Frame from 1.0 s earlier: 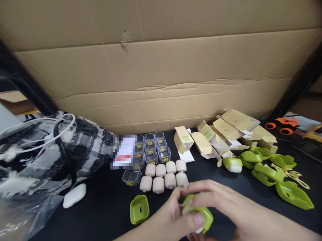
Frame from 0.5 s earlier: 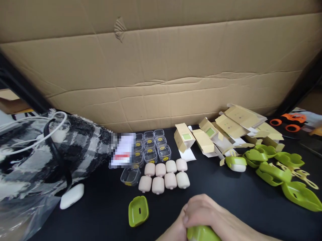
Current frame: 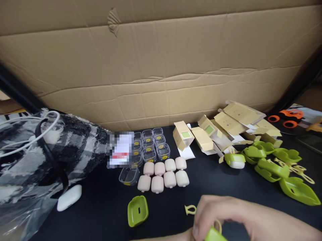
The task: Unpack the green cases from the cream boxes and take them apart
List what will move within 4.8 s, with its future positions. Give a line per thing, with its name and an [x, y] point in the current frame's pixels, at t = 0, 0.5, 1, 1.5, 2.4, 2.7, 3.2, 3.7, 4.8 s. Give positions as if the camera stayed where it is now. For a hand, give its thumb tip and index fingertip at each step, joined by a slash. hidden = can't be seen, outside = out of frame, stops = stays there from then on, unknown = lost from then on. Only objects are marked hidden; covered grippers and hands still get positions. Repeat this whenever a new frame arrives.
green plastic case shell: [214, 236] [206, 203] [223, 212] [218, 174] [200, 165] [204, 176] [185, 203] [188, 210] [154, 212]
white rounded pod: [183, 211] [178, 205] [191, 207] [196, 170] [190, 161] stops
pale yellow loop strap: [217, 226] hidden hidden hidden hidden hidden [194, 195] hidden [156, 178]
left hand: [199, 235]/[198, 232] [190, 210]/[183, 196] [201, 224]/[182, 194] [192, 215]/[178, 196] [198, 232]/[193, 214] [190, 202]/[189, 198] [190, 202]/[185, 194] [198, 213]/[192, 203] [149, 180]/[150, 184]
right hand: outside [212, 221]/[205, 193] [207, 213]/[197, 195] [204, 176]/[194, 164] [195, 164]/[188, 155] [207, 191]/[192, 162] [195, 204]/[195, 195] [194, 207]/[203, 207] [166, 225]/[161, 206]

